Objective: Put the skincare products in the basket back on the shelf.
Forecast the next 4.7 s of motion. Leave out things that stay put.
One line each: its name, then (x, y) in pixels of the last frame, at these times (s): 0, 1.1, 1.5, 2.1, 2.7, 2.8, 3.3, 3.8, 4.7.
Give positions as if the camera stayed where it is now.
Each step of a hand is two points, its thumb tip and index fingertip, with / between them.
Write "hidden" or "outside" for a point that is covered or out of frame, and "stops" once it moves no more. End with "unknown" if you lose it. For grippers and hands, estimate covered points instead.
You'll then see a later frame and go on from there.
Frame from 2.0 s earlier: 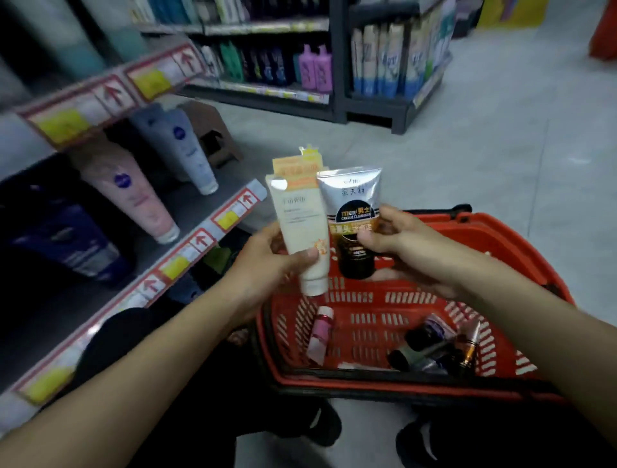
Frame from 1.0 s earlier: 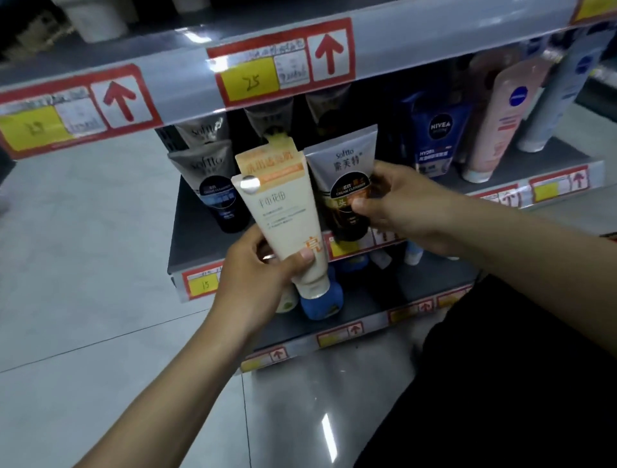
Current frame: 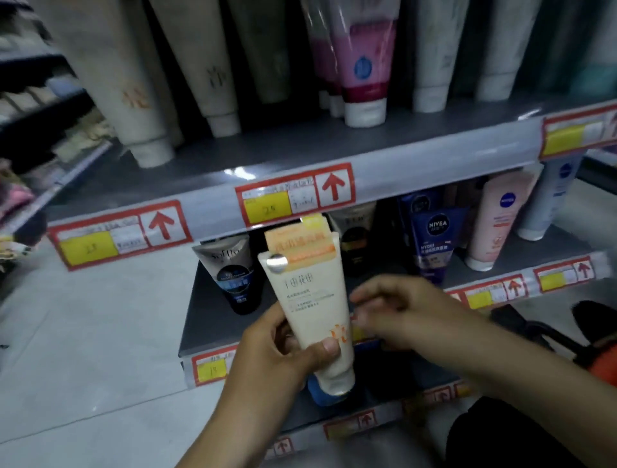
cream tube with orange top: (313, 304) (167, 120) (156, 114) (99, 118) stops
left hand: (334, 348)/(326, 307) (84, 125)/(55, 70) (76, 118)/(47, 74) (437, 110)/(410, 66) outside outside outside outside outside
right hand: (347, 322)/(344, 305) (115, 122)/(106, 87) (105, 114)/(121, 81) (539, 108)/(536, 44) outside outside outside outside outside

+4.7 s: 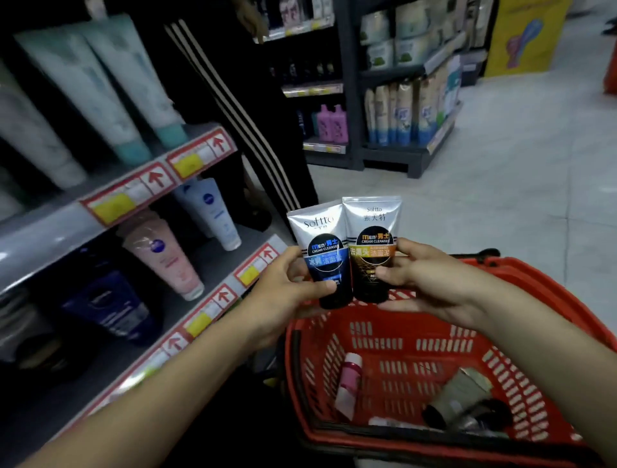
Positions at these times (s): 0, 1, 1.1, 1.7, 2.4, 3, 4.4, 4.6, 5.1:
silver-black tube with blue label: (324, 254) outside outside outside outside outside hidden hidden hidden
silver-black tube with orange label: (372, 247) outside outside outside (16, 378) (30, 370) hidden hidden hidden
left hand: (333, 291)/(328, 258) (0, 350)/outside outside outside outside outside (349, 280)/(336, 246) (389, 292)/(379, 265) (433, 398)/(430, 398)
right hand: (376, 274)/(366, 250) (99, 294)/(68, 259) (70, 307)/(30, 276) (46, 455)/(2, 412) (61, 383)/(51, 355) (71, 377)/(70, 350) (381, 295)/(389, 260) (456, 306)/(462, 287) (499, 402)/(511, 412)

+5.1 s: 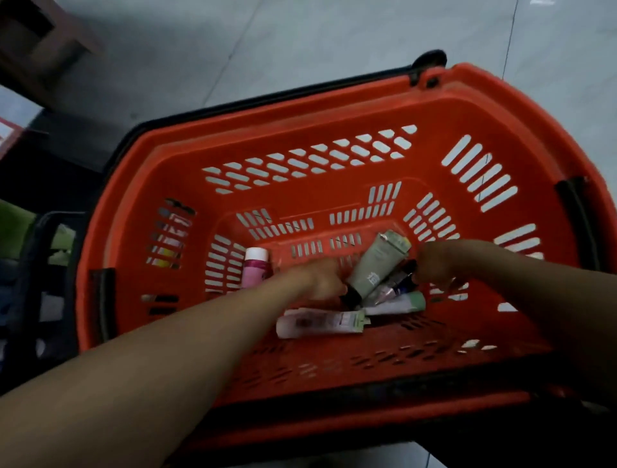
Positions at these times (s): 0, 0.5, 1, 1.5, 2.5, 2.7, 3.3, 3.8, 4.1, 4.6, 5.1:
cream tube with green top and green character: (321, 323) (321, 323) (321, 323) (323, 318) (301, 227) (220, 163) hidden hidden hidden hidden hidden
sage green tube with black cap: (376, 267) (367, 254) (324, 256) (382, 249) (374, 208) (340, 178) hidden hidden hidden hidden hidden
left hand: (343, 289)/(341, 286) (364, 272)/(360, 270) (314, 297)/(324, 277) (297, 315)/(307, 297) (293, 255)/(301, 242) (239, 220)/(260, 188) unknown
right hand: (416, 276)/(427, 282) (364, 258)/(383, 255) (313, 274)/(312, 269) (370, 268)/(368, 248) (361, 229)/(361, 204) (327, 199)/(319, 159) unknown

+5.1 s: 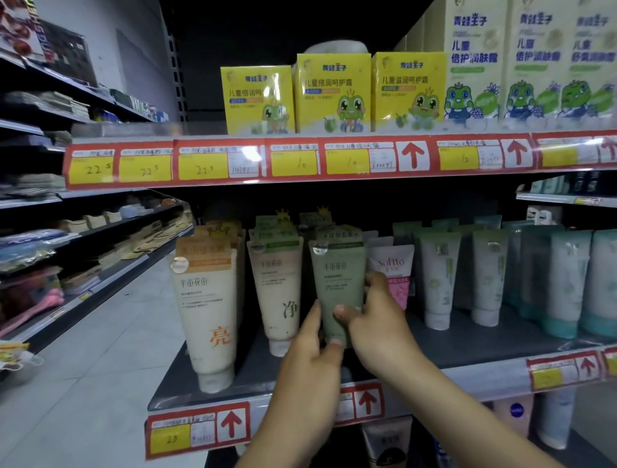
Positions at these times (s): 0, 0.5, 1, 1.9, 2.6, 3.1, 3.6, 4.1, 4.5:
sage green tube with black cap: (338, 285) (335, 271) (331, 280) stops
left hand: (334, 331)/(321, 286) (332, 303)/(324, 284) (374, 327)/(357, 279) outside outside outside outside outside outside
right hand: (340, 304)/(351, 277) (333, 289)/(336, 284) (390, 324)/(388, 294) outside unknown

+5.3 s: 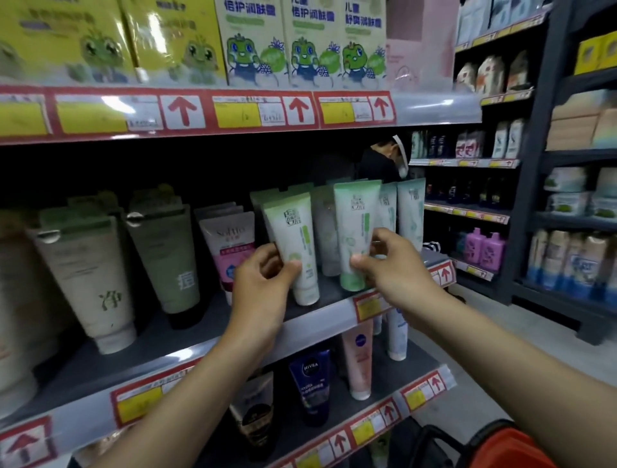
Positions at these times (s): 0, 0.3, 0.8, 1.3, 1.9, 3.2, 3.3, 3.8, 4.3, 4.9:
slim white-green tube with green cap: (356, 234) (346, 237) (344, 241) stops
pink and white Softto tube: outside outside outside outside outside outside outside outside (535, 403) (472, 384)
silver-black tube with green-blue label: outside outside outside outside outside outside outside outside outside (583, 414)
left hand: (296, 258)/(297, 243) (294, 256)/(298, 245) (293, 258)/(298, 245) (347, 282)/(337, 253) (608, 423)/(575, 382) outside outside outside (565, 439)/(545, 404) (495, 406)/(478, 379)
right hand: (351, 256)/(350, 242) (345, 255)/(344, 242) (346, 259)/(343, 251) (410, 275)/(413, 255) outside outside outside outside outside/(590, 449) (569, 437)/(560, 398)

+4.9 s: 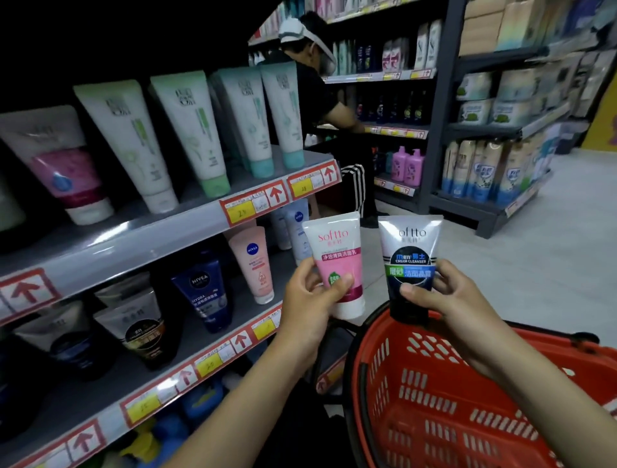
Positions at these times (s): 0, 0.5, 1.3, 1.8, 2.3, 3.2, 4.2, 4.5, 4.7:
pink and white Softto tube: (337, 265) (170, 314) outside outside outside outside (60, 175) (58, 173) (50, 173)
silver-black tube with green-blue label: (410, 267) (234, 292) (40, 407) (28, 394) (26, 393) hidden hidden outside outside
left hand: (350, 278)/(340, 259) (197, 328)/(179, 300) outside outside outside outside (54, 190)/(64, 172) (51, 208)/(52, 181) (32, 213)/(22, 179)
right hand: (400, 289)/(403, 262) (246, 322)/(241, 284) (26, 449)/(23, 405) (11, 426)/(15, 384) (5, 425)/(18, 383) outside (98, 213)/(85, 178) (93, 209)/(101, 169) (107, 200)/(102, 167)

